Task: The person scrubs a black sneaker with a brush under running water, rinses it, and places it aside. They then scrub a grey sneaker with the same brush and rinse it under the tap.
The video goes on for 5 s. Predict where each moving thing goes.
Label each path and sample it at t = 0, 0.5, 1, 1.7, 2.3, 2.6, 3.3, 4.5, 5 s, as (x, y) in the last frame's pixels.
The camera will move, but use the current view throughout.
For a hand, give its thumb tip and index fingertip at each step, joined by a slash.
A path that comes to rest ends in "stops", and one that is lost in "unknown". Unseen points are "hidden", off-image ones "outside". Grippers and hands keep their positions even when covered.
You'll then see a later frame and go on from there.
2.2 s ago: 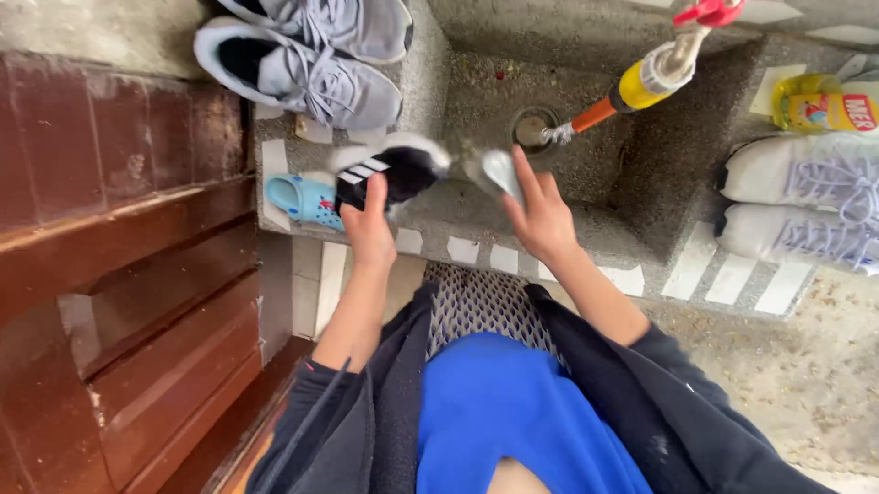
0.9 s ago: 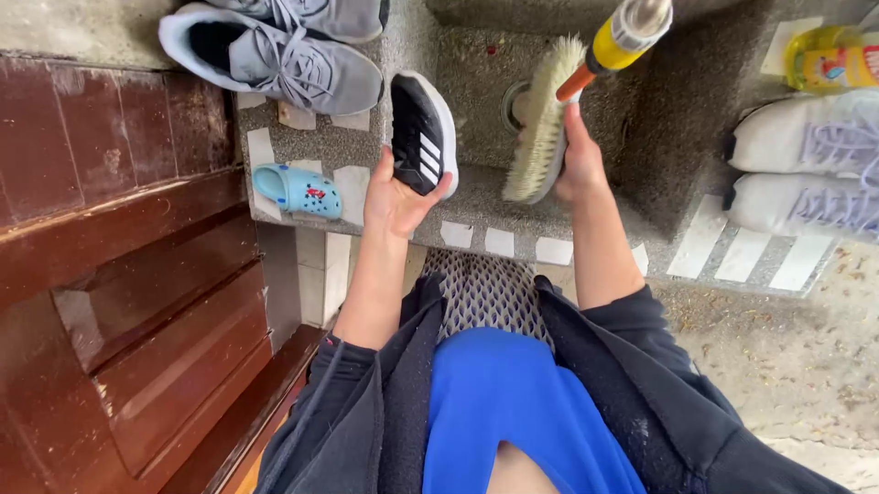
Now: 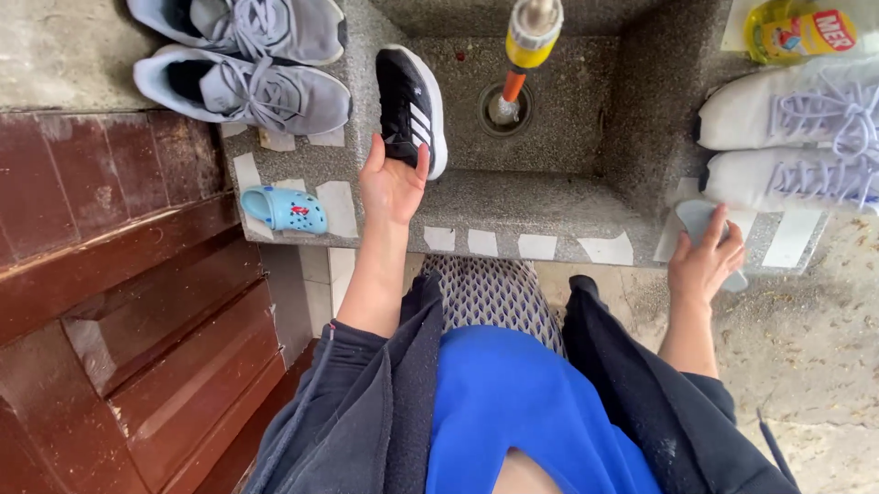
black sneaker with white stripes: (411, 110) (427, 146) (415, 160) (411, 148) (428, 133) (419, 93) (417, 167) hidden hidden
pale blue scrubbing brush: (710, 243) (483, 202) (435, 185) (735, 256) stops
left hand: (378, 136)/(395, 118) (389, 174)/(403, 157) (405, 207)/(419, 202) (375, 163)/(397, 157) (393, 143)/(409, 143) (387, 110)/(402, 111) (417, 157)/(414, 165) unknown
right hand: (682, 233)/(724, 208) (448, 201)/(462, 160) (431, 206)/(440, 159) (670, 225)/(693, 200) (456, 107)/(440, 106) (457, 164)/(451, 158) (451, 173)/(446, 152) (516, 139)/(510, 143) (552, 146)/(547, 145)

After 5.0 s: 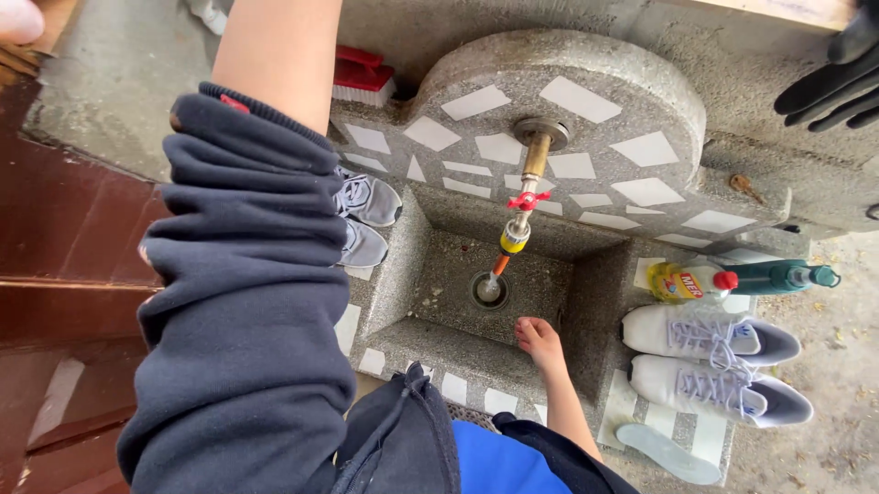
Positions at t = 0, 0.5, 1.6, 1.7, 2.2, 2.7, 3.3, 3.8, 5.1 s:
pale blue scrubbing brush: (668, 454) (668, 454) (668, 454) (668, 454) (668, 454) (668, 454) (668, 454) (668, 454) (377, 245)
grey sneaker with orange accents: (357, 244) (357, 244) (357, 244) (357, 244) (357, 244) (357, 244) (357, 244) (317, 214) (426, 332)
small light blue clog: hidden hidden (429, 396) (429, 396) (399, 409) (288, 360) (285, 296) stops
small light blue clog with red charm: (299, 312) (299, 312) (299, 312) (299, 312) (299, 312) (299, 312) (295, 264) (300, 271) (300, 271)
right hand: (524, 319)/(521, 320) (503, 321)/(502, 320) (437, 440)/(439, 433) (442, 426)/(445, 421) (402, 428)/(400, 420) (307, 384)/(298, 373) (323, 314)/(321, 303) (504, 380)/(510, 376) (362, 257)/(367, 228)

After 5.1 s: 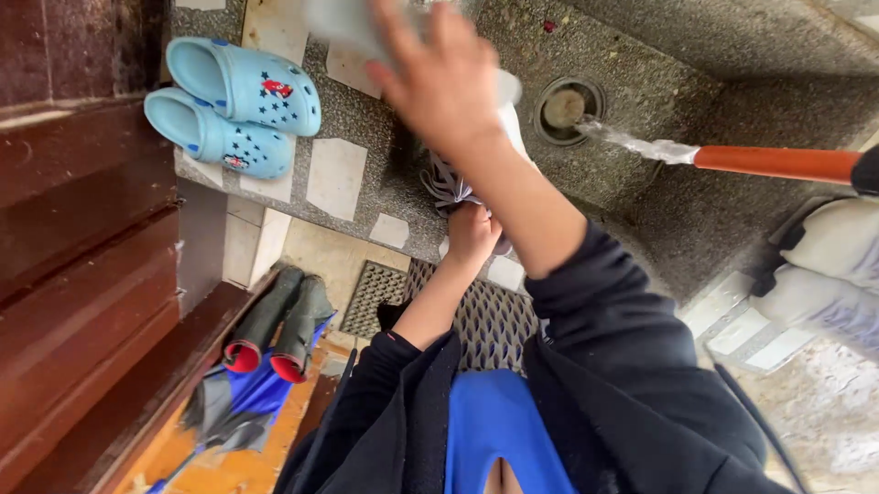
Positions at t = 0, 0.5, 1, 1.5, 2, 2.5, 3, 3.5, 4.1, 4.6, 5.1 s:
pale blue scrubbing brush: (405, 48) (461, 61) (549, 181) (629, 235) (594, 197) (613, 141) (590, 206) (629, 214) (391, 124) (620, 155) (565, 191)
grey sneaker with orange accents: (460, 181) (441, 159) (453, 136) (460, 157) (464, 173) (473, 165) (474, 159) (503, 182) (445, 174) (403, 179) (406, 190)
left hand: (501, 198)/(488, 228) (500, 210)/(472, 238) (519, 226)/(504, 213) (539, 177)/(532, 213) (553, 226)/(544, 200) (549, 145)/(538, 186) (540, 128)/(542, 145) (428, 169)/(452, 154) (359, 152)/(381, 130) (424, 200)/(410, 180) (416, 210)/(414, 258)
right hand: (373, 67)/outside (423, 76)/outside (534, 191)/(567, 143) (588, 232)/(628, 188) (563, 192)/(589, 147) (596, 158)/(625, 126) (569, 224)/(602, 181) (638, 215)/(637, 164) (330, 139)/(363, 54) (656, 134)/(632, 113) (515, 183)/(527, 142)

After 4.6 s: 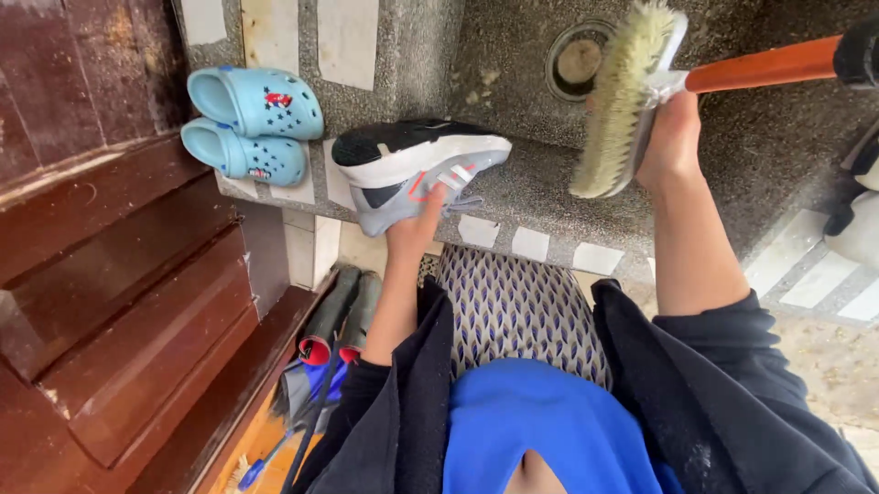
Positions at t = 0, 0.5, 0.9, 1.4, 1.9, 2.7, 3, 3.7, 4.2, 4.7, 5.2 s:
pale blue scrubbing brush: (629, 102) (582, 152) (587, 154) (639, 159) (417, 186) (560, 168) (602, 169) (440, 151) (457, 168) (580, 172) (417, 88)
grey sneaker with orange accents: (416, 167) (421, 178) (424, 174) (431, 181) (455, 179) (425, 183) (385, 220) (398, 221) (404, 220) (416, 208) (385, 153)
left hand: (438, 185)/(425, 168) (434, 196)/(441, 243) (441, 193)/(440, 239) (425, 203)/(417, 242) (457, 206)/(449, 195) (491, 187)/(442, 205) (373, 247)/(370, 237) (383, 209)/(389, 205) (408, 207)/(389, 196) (404, 206)/(394, 194) (352, 165)/(374, 153)
right hand: (670, 70)/(642, 52) (530, 153)/(538, 108) (536, 152)/(546, 110) (576, 150)/(598, 107) (374, 211)/(366, 148) (509, 170)/(524, 124) (553, 161)/(568, 120) (374, 169)/(373, 122) (393, 183)/(399, 136) (522, 172)/(527, 119) (415, 90)/(425, 42)

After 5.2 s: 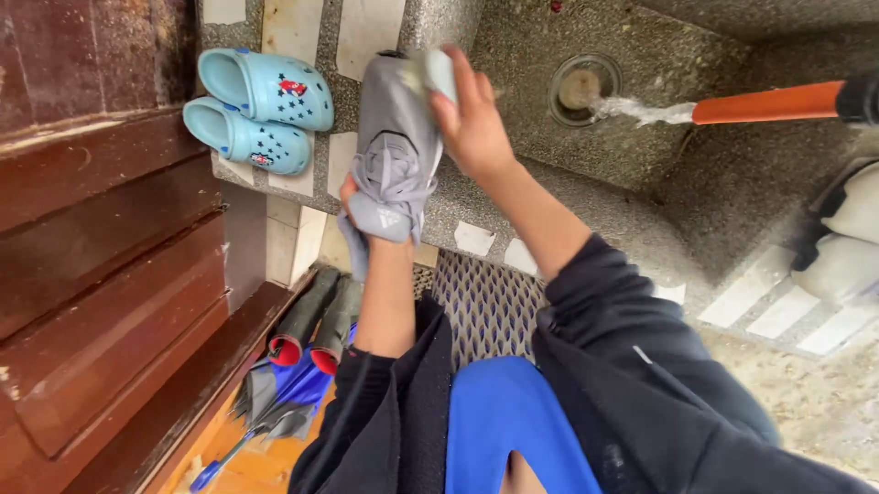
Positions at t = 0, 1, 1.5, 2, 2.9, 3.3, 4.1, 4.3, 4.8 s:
pale blue scrubbing brush: (442, 89) (650, 150) (458, 84) (741, 279) (780, 343) (780, 343) (780, 343) (780, 343) (773, 305)
grey sneaker with orange accents: (394, 151) (406, 149) (409, 148) (389, 159) (554, 146) (549, 190) (540, 163) (556, 164) (519, 173)
left hand: (361, 158)/(381, 150) (367, 147)/(397, 140) (402, 173)/(432, 146) (383, 231)/(390, 182) (566, 126)/(565, 143) (558, 238)/(547, 250) (536, 146)/(550, 144) (525, 151)/(541, 155) (519, 190)/(506, 181)
right hand: (438, 92)/(450, 48) (698, 111)/(647, 133) (409, 74)/(440, 15) (716, 274)/(766, 244) (666, 117)/(646, 127) (594, 181)/(570, 144) (558, 197)/(574, 143) (599, 249)/(598, 219) (730, 297)/(800, 271)

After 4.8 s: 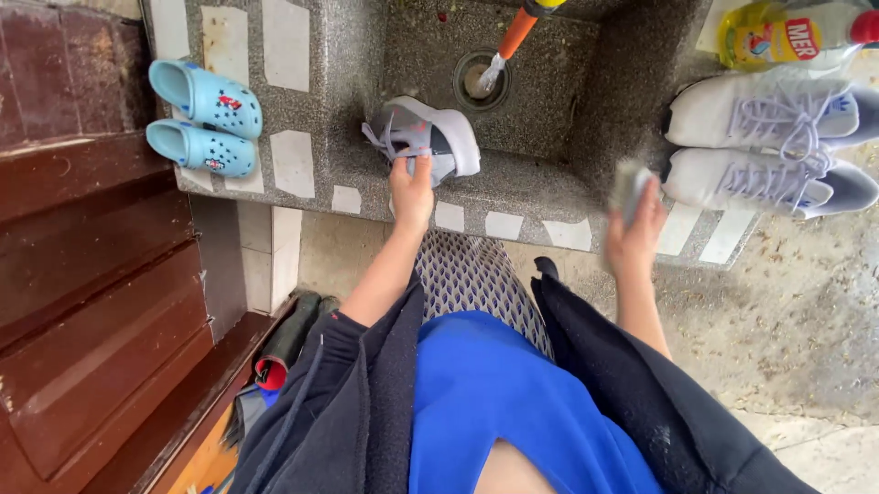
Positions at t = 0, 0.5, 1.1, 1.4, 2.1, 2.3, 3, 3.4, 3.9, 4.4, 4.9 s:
pale blue scrubbing brush: (633, 203) (503, 87) (394, 107) (375, 144) (477, 143) (416, 148) (442, 151) (346, 173) (412, 130) (658, 251) (666, 255)
grey sneaker with orange accents: (424, 140) (430, 128) (363, 95) (327, 138) (321, 143) (318, 170) (325, 145) (306, 155) (325, 153) (353, 118) (384, 126)
left hand: (425, 152)/(418, 151) (440, 135)/(440, 140) (351, 99)/(364, 88) (281, 160)/(297, 148) (255, 196)/(273, 178) (304, 184)/(293, 173) (268, 191)/(290, 182) (293, 232)/(304, 212) (294, 155)/(307, 175) (295, 135)/(327, 127) (334, 146)/(352, 148)
right hand: (613, 212)/(651, 176) (496, 45)/(496, 38) (370, 111)/(360, 70) (358, 163)/(355, 124) (451, 150)/(441, 118) (400, 152)/(396, 110) (434, 150)/(440, 108) (326, 181)/(306, 145) (406, 123)/(395, 81) (636, 234)/(667, 209) (485, 50)/(484, 44)

